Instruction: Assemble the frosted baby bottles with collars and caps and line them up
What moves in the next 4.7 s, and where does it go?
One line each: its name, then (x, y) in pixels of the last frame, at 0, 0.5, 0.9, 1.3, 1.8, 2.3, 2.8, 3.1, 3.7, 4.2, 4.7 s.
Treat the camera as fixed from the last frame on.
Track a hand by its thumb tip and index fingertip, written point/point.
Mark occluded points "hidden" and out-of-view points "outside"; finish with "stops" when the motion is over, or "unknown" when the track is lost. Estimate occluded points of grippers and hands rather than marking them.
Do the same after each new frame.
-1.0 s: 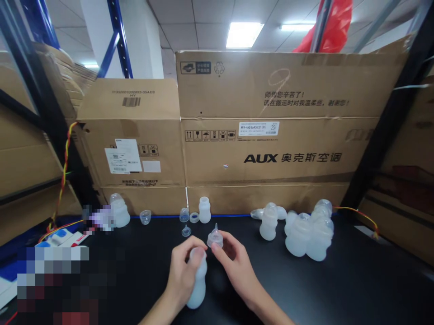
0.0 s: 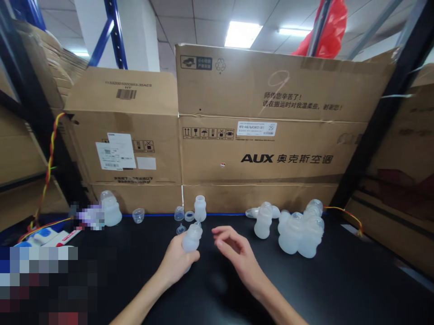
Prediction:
frosted baby bottle: (191, 242) (206, 260) (204, 253) (203, 260) (212, 237) (207, 256) (202, 254) (211, 248) (213, 250) (199, 278) (234, 224)
bottle collar with nipple: (195, 231) (217, 260) (218, 260) (212, 259) (227, 229) (207, 238) (202, 238) (195, 235) (197, 239) (199, 239) (235, 210)
clear bottle cap: (179, 214) (179, 214) (179, 214) (179, 214) (179, 214) (179, 214) (160, 225) (176, 227) (192, 234) (199, 232) (236, 208)
left hand: (196, 257)/(196, 250) (201, 260)/(208, 251) (194, 245)/(207, 235) (207, 263)/(208, 261) (199, 247)/(193, 218) (180, 222)/(176, 215) (169, 221)/(168, 217) (177, 214)/(180, 216) (196, 230)/(199, 230) (194, 227)/(198, 220) (177, 224)/(175, 219)
right hand: (217, 244)/(214, 245) (212, 243)/(215, 233) (215, 240)/(210, 255) (206, 266)/(219, 267) (222, 239)/(225, 232) (208, 251)/(207, 240) (204, 266)/(203, 243) (210, 259)/(207, 239) (207, 258)/(207, 241) (200, 270)/(194, 267) (232, 229)/(236, 222)

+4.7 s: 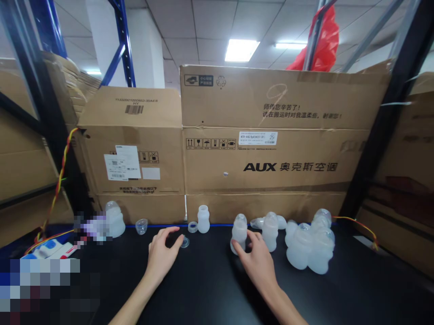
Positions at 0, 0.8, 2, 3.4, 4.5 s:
bottle collar with nipple: (240, 222) (250, 220) stops
clear bottle cap: (241, 219) (250, 218) stops
bottle collar ring: (193, 227) (192, 228) (182, 245) (214, 276) (215, 277)
clear silicone nipple: (184, 242) (184, 242) (182, 247) (214, 274) (215, 275)
left hand: (181, 236)/(178, 231) (194, 241)/(196, 229) (184, 249)/(183, 239) (218, 292)/(223, 270) (220, 293)/(221, 272)
right hand: (237, 242)/(241, 234) (222, 259)/(221, 258) (221, 272)/(213, 259) (213, 271)/(211, 278) (239, 224)/(236, 230)

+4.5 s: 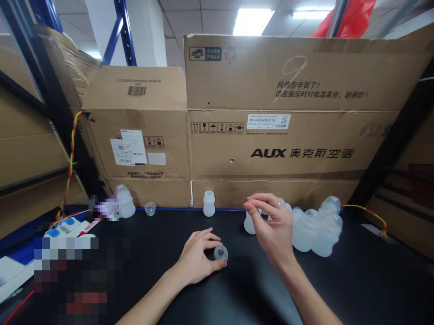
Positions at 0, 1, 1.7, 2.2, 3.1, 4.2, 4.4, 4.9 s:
frosted baby bottle: (209, 204) (209, 204) (209, 204) (208, 201) (207, 232) (205, 235) (210, 238) (205, 236)
bottle collar ring: (220, 254) (221, 254) (221, 244) (219, 238) (221, 223) (224, 226) (228, 232) (222, 229)
clear silicone nipple: (220, 252) (221, 251) (221, 241) (218, 236) (227, 221) (230, 223) (230, 224) (229, 228)
left hand: (225, 267)/(226, 250) (225, 268)/(225, 249) (224, 279)/(221, 235) (212, 209)/(206, 200) (204, 240)/(209, 225) (201, 218)/(208, 238) (207, 224)/(211, 236) (202, 220)/(206, 237)
right hand: (245, 206)/(242, 212) (236, 212)/(231, 218) (226, 229)/(225, 237) (221, 239)/(219, 234) (226, 219)/(230, 208) (229, 224)/(224, 221) (229, 219)/(235, 238) (229, 226)/(229, 230)

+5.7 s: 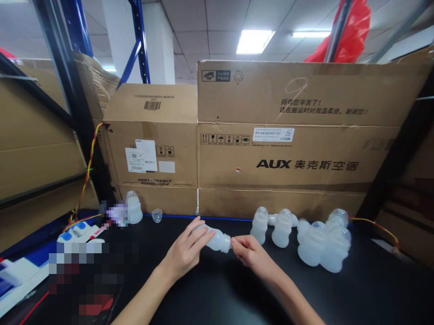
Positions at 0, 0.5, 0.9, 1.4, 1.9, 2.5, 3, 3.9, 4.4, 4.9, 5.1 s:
frosted baby bottle: (214, 238) (211, 239) (209, 232) (231, 252) (229, 251) (224, 254) (215, 280) (218, 258) (205, 246) (203, 239) (204, 237)
bottle collar ring: (227, 244) (225, 242) (223, 226) (226, 236) (224, 238) (216, 247) (215, 247) (213, 249) (203, 231) (202, 225) (203, 224)
clear silicone nipple: (232, 246) (233, 243) (231, 222) (223, 226) (220, 228) (210, 242) hidden hidden hidden hidden hidden
clear bottle cap: (157, 216) (157, 216) (157, 216) (157, 216) (169, 219) (194, 238) (214, 265) (213, 246) (205, 226) (203, 219) (204, 219)
left hand: (200, 240)/(214, 234) (196, 241)/(209, 242) (206, 240)/(208, 229) (194, 228)/(191, 232) (175, 221)/(169, 214) (193, 221)/(194, 238) (218, 258)/(212, 272) (217, 255)/(219, 244) (211, 240)/(205, 234) (209, 236)/(205, 231) (209, 235)/(205, 233)
right hand: (229, 238)/(241, 256) (240, 225)/(249, 262) (234, 231)/(221, 239) (218, 246)/(224, 246) (217, 251)/(223, 248) (219, 264)/(220, 255) (213, 282)/(212, 274) (201, 282)/(219, 252) (248, 288)/(242, 259) outside/(384, 294) (400, 271)/(398, 268)

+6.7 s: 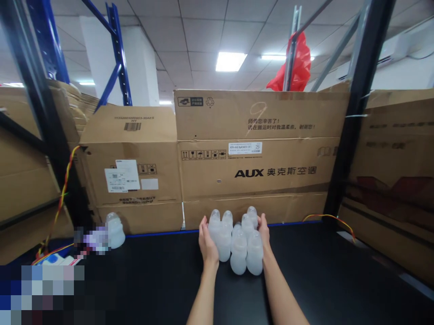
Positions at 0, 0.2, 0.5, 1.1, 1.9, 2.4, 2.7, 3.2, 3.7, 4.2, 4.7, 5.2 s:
frosted baby bottle: (224, 244) (220, 239) hidden hidden (219, 236) stops
frosted baby bottle: (214, 231) (209, 230) (220, 225) (214, 222) (172, 240) stops
clear bottle cap: (215, 216) (208, 213) (212, 209) (203, 213) (189, 242) stops
frosted baby bottle: (227, 224) (220, 221) (226, 212) (225, 214) (227, 225) stops
frosted baby bottle: hidden hidden (204, 226) (192, 230) stops
frosted baby bottle: (239, 251) (230, 253) (232, 270) (225, 288) (225, 288) (225, 288) (227, 308) (188, 288) (188, 288) (204, 261) (185, 250) (185, 250)
frosted baby bottle: (255, 254) (246, 252) (238, 254) (233, 256) (242, 280) (242, 280) (242, 280) (242, 280) (221, 262) (270, 273) stops
frosted baby bottle: (251, 221) (244, 222) (237, 222) (238, 222) (250, 224) (250, 224) (250, 224) (252, 227) (260, 227) (261, 226) (220, 267) (223, 258)
clear bottle cap: (252, 212) (244, 212) (238, 211) (240, 212) (251, 214) (251, 214) (251, 214) (253, 215) (264, 216) (266, 219) (218, 246) (229, 239)
frosted baby bottle: (237, 229) (232, 230) hidden hidden (226, 251) stops
frosted baby bottle: (246, 227) (240, 230) (236, 233) (231, 232) (249, 238) stops
left hand: (201, 226)/(205, 218) (201, 225)/(204, 218) (210, 225)/(209, 218) (197, 225)/(205, 219) (154, 239)/(158, 232) (168, 232)/(167, 225) (241, 318)/(252, 312) (248, 297)/(243, 248) (210, 261)/(205, 249) (214, 261)/(209, 255) (209, 266)/(206, 277) (220, 275)/(216, 255)

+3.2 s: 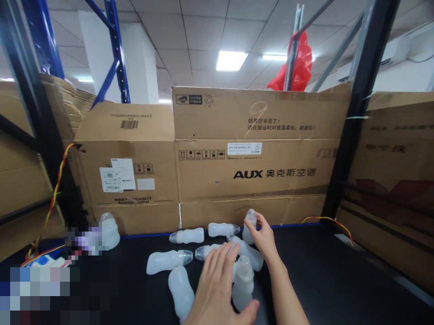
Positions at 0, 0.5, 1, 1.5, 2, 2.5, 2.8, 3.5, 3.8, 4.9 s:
frosted baby bottle: (181, 291) (181, 291) (200, 264) (180, 253) stops
frosted baby bottle: (243, 283) (217, 265) (266, 278) stops
frosted baby bottle: (250, 227) (257, 228) (258, 228) (216, 269) (219, 260) (211, 273) (210, 273) (196, 268) (204, 273) (214, 278)
clear bottle cap: (251, 216) (262, 217) (263, 220) (214, 248) (226, 241) (220, 265) (219, 265) (295, 240) (289, 244) (289, 244)
left hand: (243, 300)/(239, 250) (206, 262)/(201, 250) (210, 262)/(205, 257) (205, 267)/(202, 279) (216, 277)/(212, 256) (210, 275)/(214, 259) (215, 276)/(216, 275) (210, 261)/(204, 261) (217, 276)/(211, 278) (221, 292)/(217, 289)
right hand: (245, 221)/(250, 213) (256, 227)/(261, 218) (254, 228)/(263, 218) (218, 267)/(211, 257) (220, 253)/(222, 239) (210, 264)/(218, 272) (208, 265)/(214, 272) (288, 237)/(298, 233) (250, 234)/(253, 241) (224, 252)/(229, 281)

